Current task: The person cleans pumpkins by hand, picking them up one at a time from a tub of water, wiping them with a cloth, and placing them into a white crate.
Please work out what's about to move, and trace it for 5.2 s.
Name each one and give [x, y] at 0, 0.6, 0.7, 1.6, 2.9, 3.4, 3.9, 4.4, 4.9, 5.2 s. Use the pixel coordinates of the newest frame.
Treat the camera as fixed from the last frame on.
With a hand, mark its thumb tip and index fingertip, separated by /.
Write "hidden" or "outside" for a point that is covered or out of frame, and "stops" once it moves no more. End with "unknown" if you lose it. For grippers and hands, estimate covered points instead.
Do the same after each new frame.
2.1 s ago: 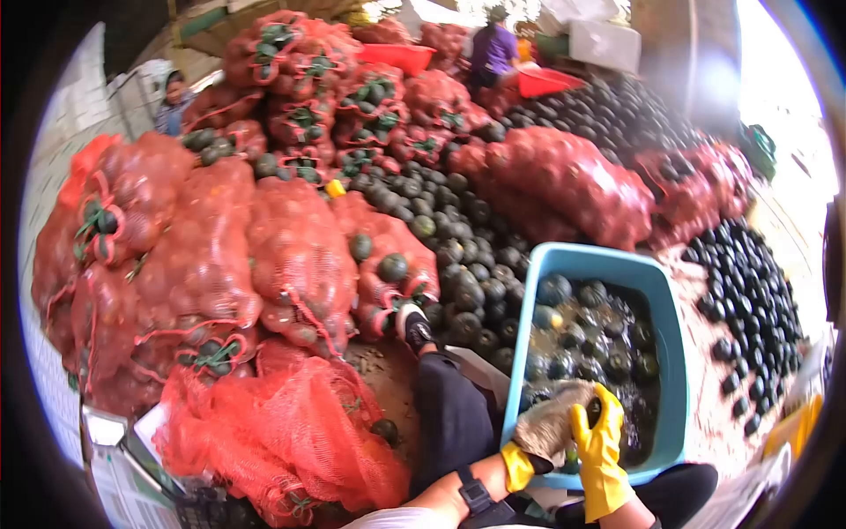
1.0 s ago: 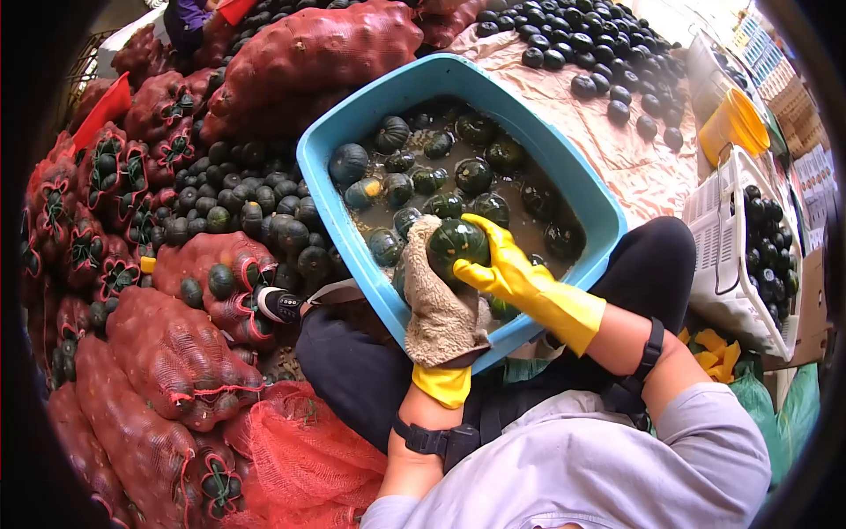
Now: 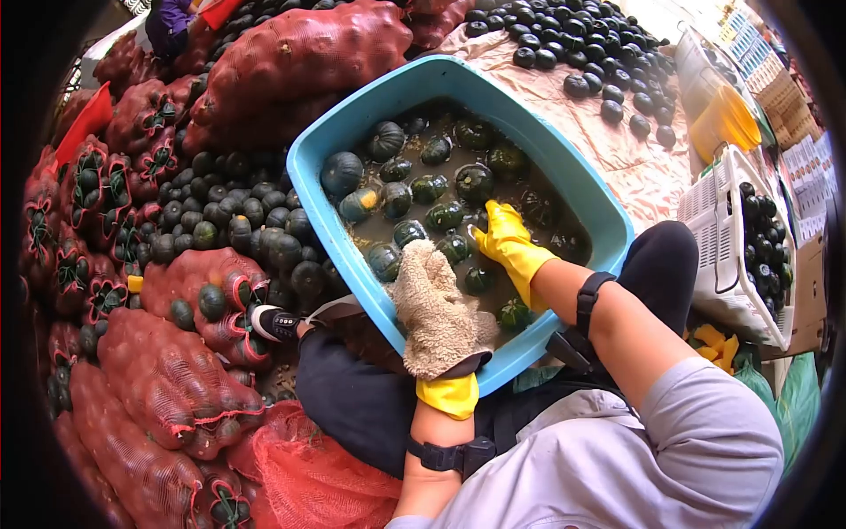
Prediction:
beige cloth: [439, 315] [432, 308] [465, 306] [454, 327] [468, 318] [446, 313] [449, 307] [494, 317] [476, 322] [467, 313]
dark green pumpkin: [481, 225] [471, 264] [487, 220] [483, 274] [612, 185] hidden hidden hidden hidden hidden
dark green pumpkin: hidden hidden hidden hidden [557, 270] [557, 270] [496, 270] [508, 240] [500, 278] [489, 272]
left hand: [419, 255]/[425, 255] [461, 257]/[433, 234] [501, 247]/[487, 226] [475, 262]/[470, 249] [443, 253]/[460, 253] [423, 245]/[435, 248] [439, 243]/[446, 238] [508, 238]/[526, 228] [468, 240]/[496, 237] [528, 289]/[491, 245]
right hand: [471, 234]/[490, 202] [459, 278]/[463, 232] [469, 233]/[482, 194] [489, 257]/[481, 228] [657, 182]/[622, 169] [528, 297]/[528, 271] [490, 282]/[487, 255] [481, 238]/[498, 211] [487, 258]/[472, 239] [478, 299]/[476, 246]

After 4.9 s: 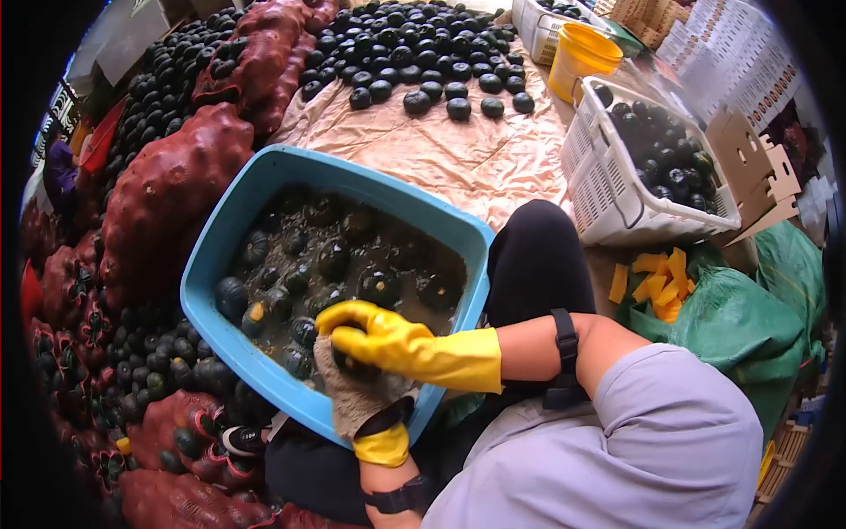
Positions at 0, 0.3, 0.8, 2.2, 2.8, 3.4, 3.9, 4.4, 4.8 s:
beige cloth: [357, 394] [347, 390] [339, 394] [340, 385] [364, 387] [371, 401] [340, 400] [343, 399] [334, 395]
dark green pumpkin: hidden hidden hidden [390, 346] [347, 303] [343, 343] [346, 359] [347, 354] [337, 354]
left hand: [317, 330]/[342, 315] [391, 347]/[342, 322] [308, 339]/[324, 326] [302, 345]/[317, 347] [347, 324]/[356, 310] [365, 332]/[354, 309] [306, 343]/[321, 329] [319, 343]/[323, 333] [301, 341]/[314, 333]
right hand: [335, 340]/[321, 326] [356, 371]/[339, 323] [349, 360]/[331, 327] [415, 372]/[397, 339] [329, 307]/[334, 275] [322, 353]/[313, 326] [348, 372]/[319, 334] [338, 360]/[326, 326] [332, 360]/[321, 316]

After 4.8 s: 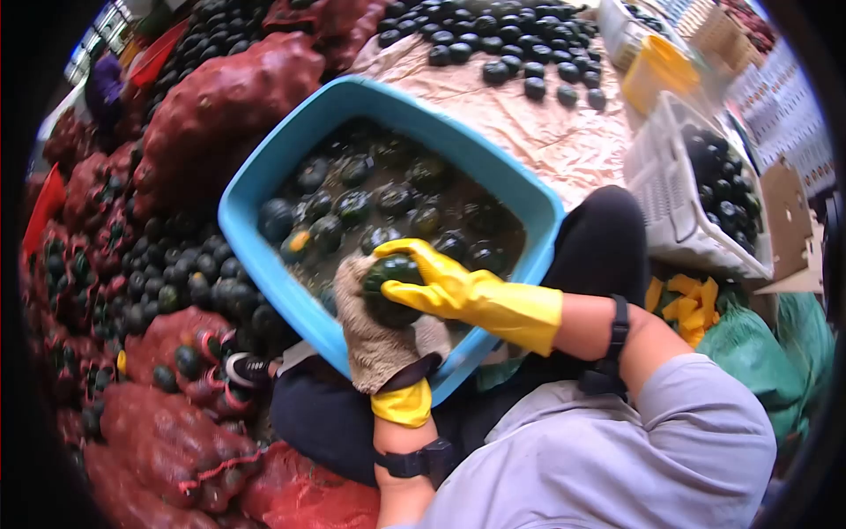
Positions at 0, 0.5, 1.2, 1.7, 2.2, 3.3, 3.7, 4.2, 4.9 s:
beige cloth: [379, 333] [395, 338] [385, 334] [376, 333] [388, 314] [399, 326] [397, 330] [379, 336] [358, 348]
dark green pumpkin: [393, 290] [414, 296] hidden hidden hidden hidden hidden hidden hidden
dark green pumpkin: hidden hidden hidden hidden [410, 269] [408, 271] [397, 273] [405, 292] [432, 170]
left hand: [357, 269]/[374, 262] [377, 272]/[393, 270] [344, 281]/[366, 272] [331, 285]/[350, 276] [370, 257]/[377, 238] [415, 264]/[393, 242] [366, 262]/[383, 248] [360, 268]/[375, 260] [333, 303]/[339, 314]
right hand: [385, 296]/[381, 248] [406, 288]/[394, 266] [447, 268]/[438, 244] [432, 283]/[427, 257] [394, 287]/[393, 240] [400, 283]/[392, 231] [393, 291]/[393, 238] [420, 320]/[389, 258] [456, 163]/[440, 148]

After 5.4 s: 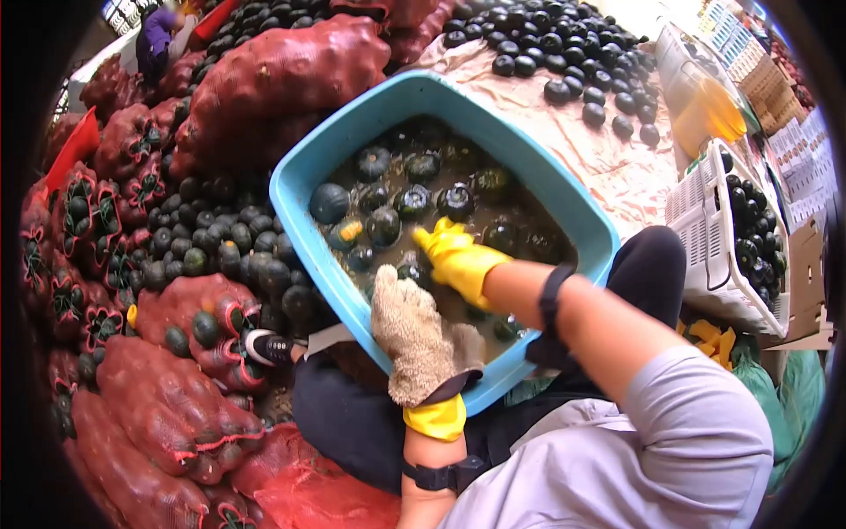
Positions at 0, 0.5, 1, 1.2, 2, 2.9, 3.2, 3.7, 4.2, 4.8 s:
beige cloth: [420, 340] [421, 321] [470, 327] [449, 330] [431, 343] [418, 344] [444, 342] [430, 340] [422, 337] [407, 344]
dark green pumpkin: [434, 249] [452, 307] [489, 259] [484, 284] [451, 290] [451, 307] [459, 278] [549, 149] hidden hidden
left hand: [384, 282]/[389, 288] [399, 260]/[420, 248] [477, 272]/[473, 242] [503, 290]/[467, 249] [461, 291]/[437, 269] [447, 288]/[434, 264] [488, 289]/[440, 250] [412, 282]/[417, 301] [416, 301]/[426, 300] [364, 289]/[376, 278]
right hand: [438, 271]/[423, 235] [443, 313]/[422, 269] [465, 267]/[474, 222] [468, 264]/[460, 238] [464, 284]/[467, 237] [460, 318]/[462, 256] [444, 293]/[452, 234] [556, 111]/[523, 130] [433, 285]/[429, 259] [454, 279]/[454, 266]

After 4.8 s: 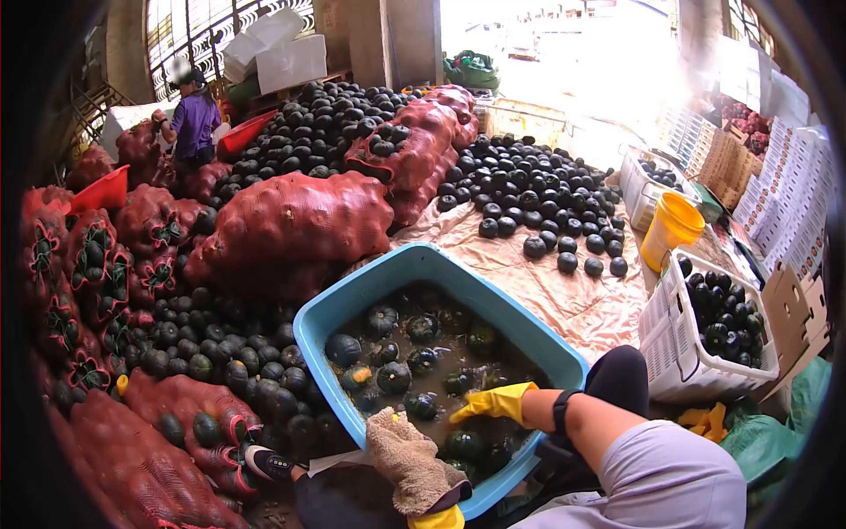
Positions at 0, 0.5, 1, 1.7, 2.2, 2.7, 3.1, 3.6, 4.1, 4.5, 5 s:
beige cloth: [412, 463] [472, 448] [448, 447] [432, 461] [435, 459] [420, 459] [418, 459] [421, 453] [459, 451] [436, 455] [436, 461]
dark green pumpkin: hidden [477, 378] [463, 411] [454, 423] [454, 416] [525, 239] hidden hidden hidden hidden hidden
green pumpkin with yellow patch: hidden hidden hidden [423, 360] [423, 360] [423, 360] [416, 356] [442, 431] [473, 395] [470, 433] [454, 426]
left hand: [378, 419]/[387, 411] [465, 403]/[464, 386] [451, 393]/[461, 387] [434, 409]/[442, 401] [433, 411]/[439, 409] [400, 426]/[403, 419] [404, 434]/[409, 417] [407, 414]/[414, 396] [491, 418]/[471, 394] [471, 418]/[459, 400] [467, 430]/[444, 407]
right hand: [449, 417]/[448, 407] [463, 388]/[468, 362] [462, 403]/[448, 386] [455, 422]/[443, 399] [449, 428]/[455, 388] [526, 252]/[520, 242] [413, 380]/[408, 350] [438, 450]/[419, 410] [458, 407]/[467, 376] [459, 436]/[453, 405] [456, 420]/[446, 401]

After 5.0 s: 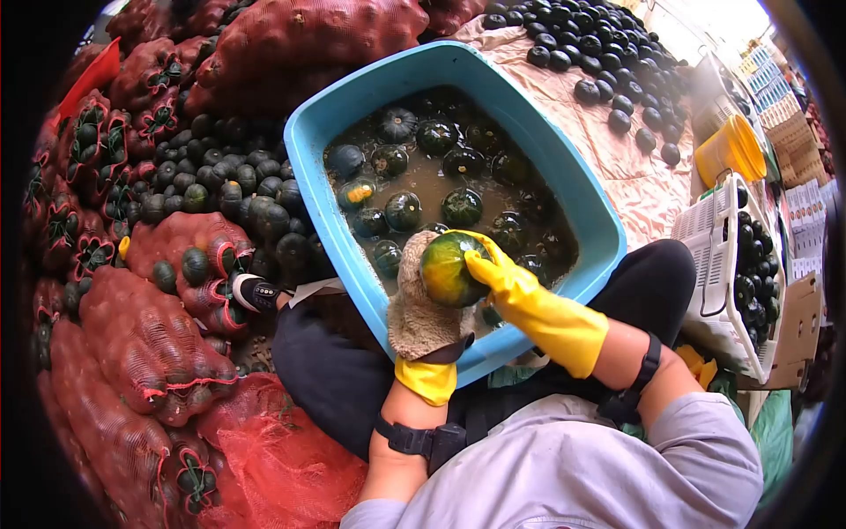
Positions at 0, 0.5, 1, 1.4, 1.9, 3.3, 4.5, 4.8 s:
beige cloth: [423, 311] [426, 301] [420, 301] [424, 298] [433, 294] [434, 309] [423, 291] [463, 300]
green pumpkin with yellow patch: [455, 268] [456, 255] [770, 214] hidden hidden hidden hidden hidden
dark green pumpkin: hidden hidden [538, 277] [520, 267] [468, 278] [459, 256] hidden hidden
dark green pumpkin: hidden hidden hidden hidden hidden hidden [474, 214] [461, 230]
left hand: [470, 276]/[447, 239] [468, 266]/[446, 242] [409, 239]/[416, 242] [419, 232]/[425, 237] [486, 264]/[472, 239] [454, 237]/[432, 212] [415, 231]/[425, 237] [477, 234]/[490, 220]
right hand: [459, 260]/[452, 231] [461, 246]/[454, 230] [755, 207]/[742, 197] [514, 301]/[502, 266] [460, 296]/[456, 238] [462, 251]/[467, 228] [486, 268]/[475, 228] [458, 235]/[464, 200]

